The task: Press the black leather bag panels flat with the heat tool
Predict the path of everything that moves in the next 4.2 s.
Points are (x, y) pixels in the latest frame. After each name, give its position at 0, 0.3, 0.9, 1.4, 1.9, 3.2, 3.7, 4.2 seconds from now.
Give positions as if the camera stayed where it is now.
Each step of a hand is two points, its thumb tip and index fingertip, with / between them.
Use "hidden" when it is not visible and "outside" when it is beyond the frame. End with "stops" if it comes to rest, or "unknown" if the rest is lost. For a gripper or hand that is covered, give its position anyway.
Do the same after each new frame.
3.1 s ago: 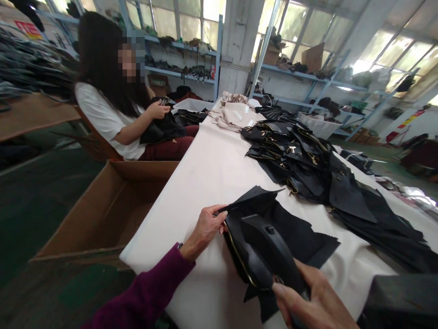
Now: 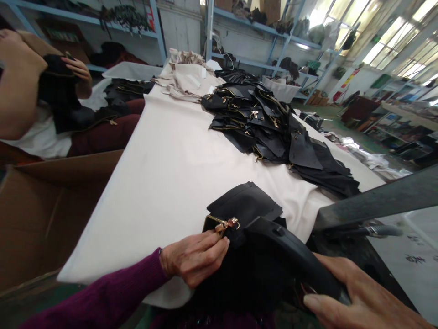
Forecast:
black handheld heat tool: (294, 256) (307, 253) (302, 233) (309, 209) (266, 197) hidden hidden outside
black leather bag panel with gold zipper: (243, 228) (237, 223) (239, 223) (240, 222) (227, 215) (269, 277) (245, 269) hidden
left hand: (216, 255)/(225, 253) (204, 244)/(209, 234) (245, 234)/(255, 224) (252, 233)/(255, 221) (252, 234)/(255, 219) (225, 285)/(221, 290) (193, 296)/(192, 290) unknown
right hand: (315, 297)/(307, 273) (316, 280)/(310, 266) (300, 250)/(310, 263) (301, 216)/(314, 233) (259, 201)/(266, 207) unknown

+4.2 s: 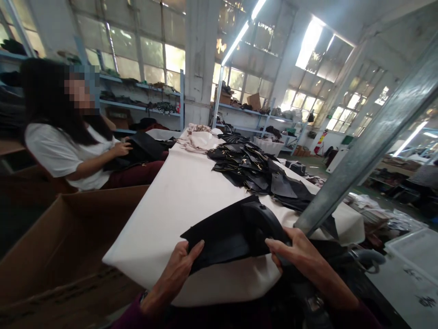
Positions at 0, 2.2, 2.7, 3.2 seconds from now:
black handheld heat tool: (274, 230) hidden (223, 193) (250, 197)

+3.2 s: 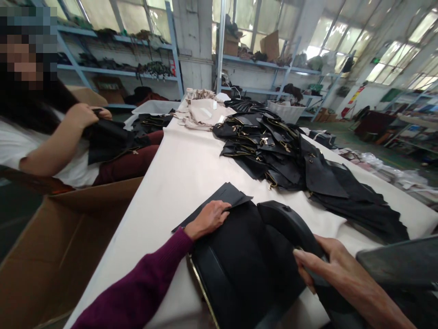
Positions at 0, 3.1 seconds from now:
black leather bag panel with gold zipper: (240, 256) (175, 161)
left hand: (232, 215)/(233, 213) (216, 251)/(229, 247)

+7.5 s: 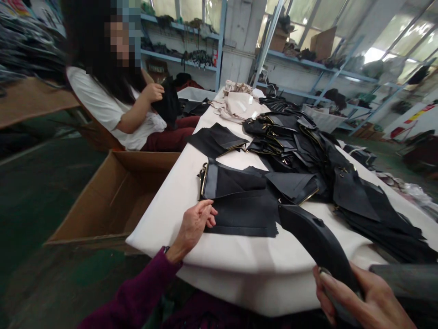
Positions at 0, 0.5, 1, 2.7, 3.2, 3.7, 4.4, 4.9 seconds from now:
black handheld heat tool: (320, 245) (320, 253) (320, 262) hidden hidden hidden (334, 261) (388, 272)
black leather bag panel with gold zipper: (238, 199) (243, 198) (248, 183) hidden (219, 140) stops
black leather bag panel with gold zipper: (293, 186) (293, 186) (293, 186) (293, 186) (296, 188) (305, 231) (300, 265) (297, 183)
left hand: (211, 209)/(216, 206) (207, 221)/(220, 221) (237, 186)/(236, 192) unknown

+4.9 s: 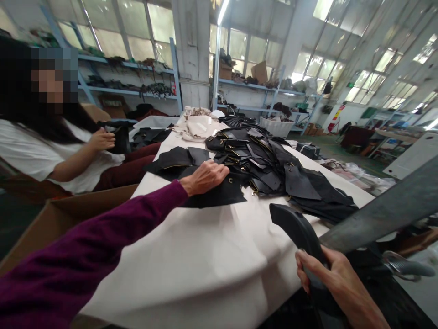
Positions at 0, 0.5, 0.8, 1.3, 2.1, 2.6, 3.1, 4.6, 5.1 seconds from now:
black handheld heat tool: (302, 238) (289, 249) (280, 256) (247, 248) (264, 227) (260, 223) (256, 217) (234, 220) (303, 236)
black leather bag panel with gold zipper: (214, 187) (214, 197) (203, 212) (194, 207) (201, 202) (205, 201) (208, 213) (156, 288) (151, 173)
left hand: (222, 173)/(223, 176) (224, 215)/(228, 214) (225, 237)/(226, 233) (218, 250)/(220, 251) (219, 250)/(226, 242) (213, 178)/(212, 179) (217, 186)/(215, 191) (203, 200)/(208, 197) (213, 184)/(223, 183)

